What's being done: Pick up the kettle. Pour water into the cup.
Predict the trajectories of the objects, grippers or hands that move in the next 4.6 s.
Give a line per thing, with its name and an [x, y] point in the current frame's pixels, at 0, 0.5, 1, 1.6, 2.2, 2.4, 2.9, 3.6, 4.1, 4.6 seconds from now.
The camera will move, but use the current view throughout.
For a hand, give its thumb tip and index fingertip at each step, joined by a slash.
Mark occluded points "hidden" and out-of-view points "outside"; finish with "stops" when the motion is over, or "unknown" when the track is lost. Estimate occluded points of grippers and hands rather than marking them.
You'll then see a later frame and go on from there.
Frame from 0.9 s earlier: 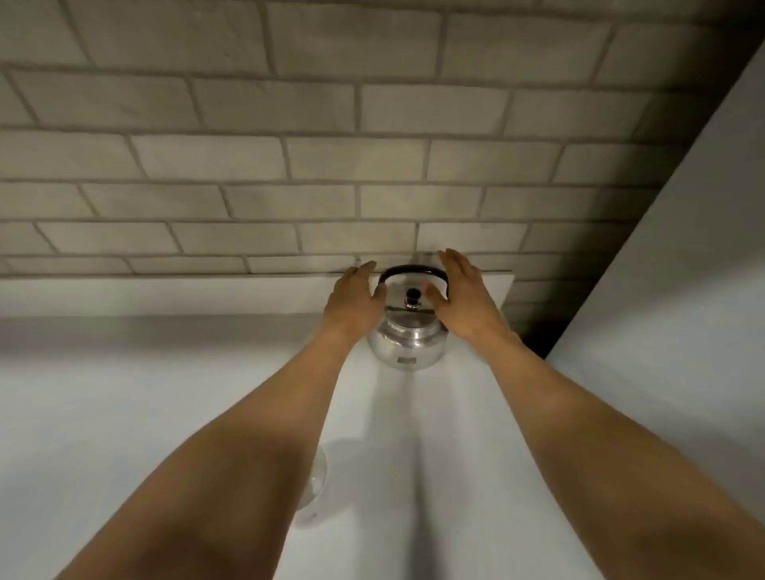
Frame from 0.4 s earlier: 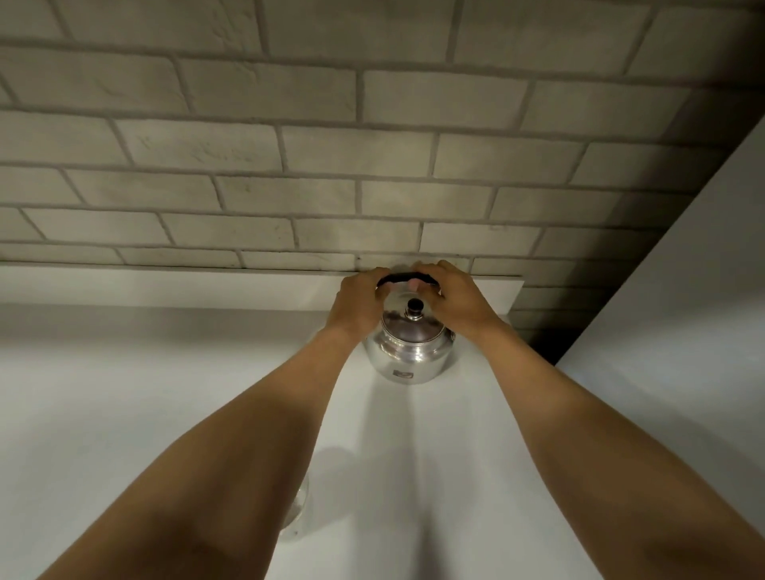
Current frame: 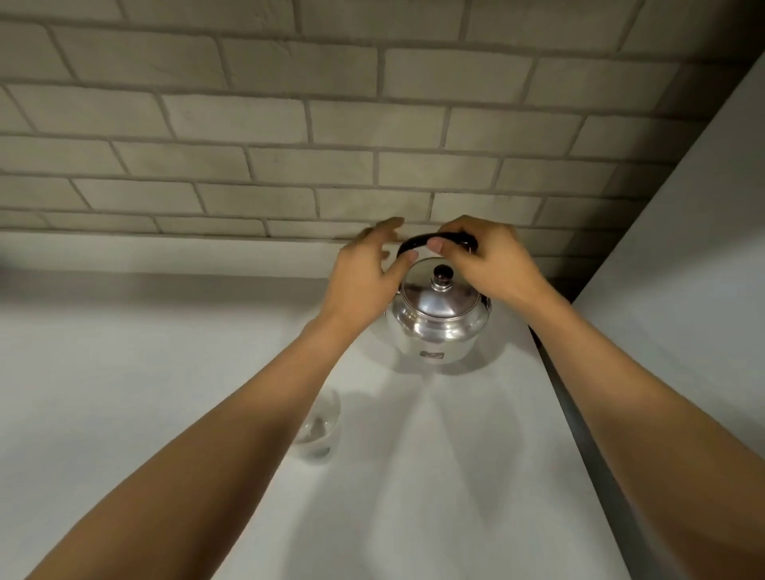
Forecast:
steel kettle with black handle: [438, 311] [444, 390] [447, 424] [433, 431] [423, 415] [423, 416] [429, 411] [434, 401] [432, 394] [432, 392]
left hand: [413, 252]/[403, 224] [429, 409]/[421, 352] [435, 447]/[425, 398] [415, 453]/[401, 401] [408, 438]/[391, 388] [411, 437]/[393, 386] [415, 435]/[397, 383] [414, 425]/[392, 373] [410, 420]/[387, 369] [410, 420]/[387, 370]
right hand: [432, 239]/[435, 238] [435, 306]/[433, 291] [424, 346]/[423, 329] [362, 362]/[363, 336] [319, 361]/[327, 331] [313, 365]/[322, 336] [305, 368]/[315, 346] [299, 363]/[308, 343] [301, 355]/[308, 329] [298, 361]/[306, 340]

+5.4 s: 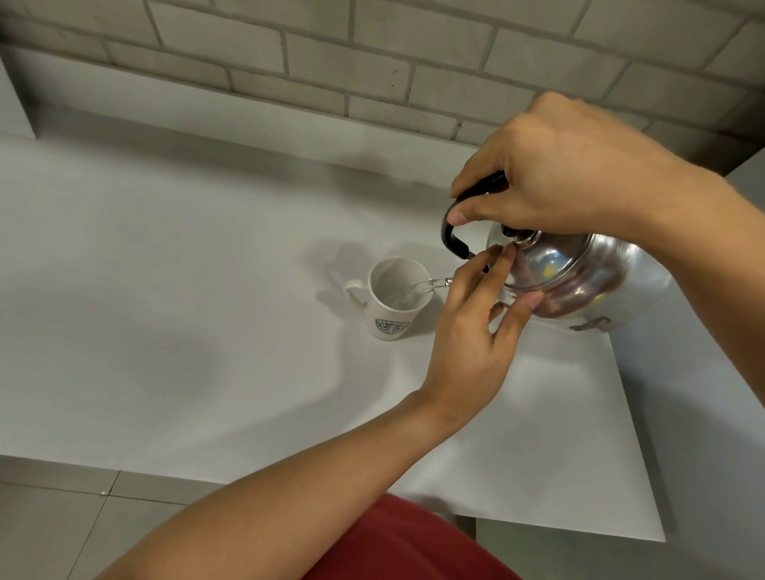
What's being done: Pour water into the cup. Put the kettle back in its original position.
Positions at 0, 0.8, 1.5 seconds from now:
steel kettle with black handle: [567, 265] [562, 301] [528, 212]
left hand: [525, 294]/[507, 248] [517, 293]/[512, 265] [508, 143]/[508, 139]
right hand: [449, 209]/[447, 195] [583, 220]/[590, 194] [598, 155]/[591, 137]

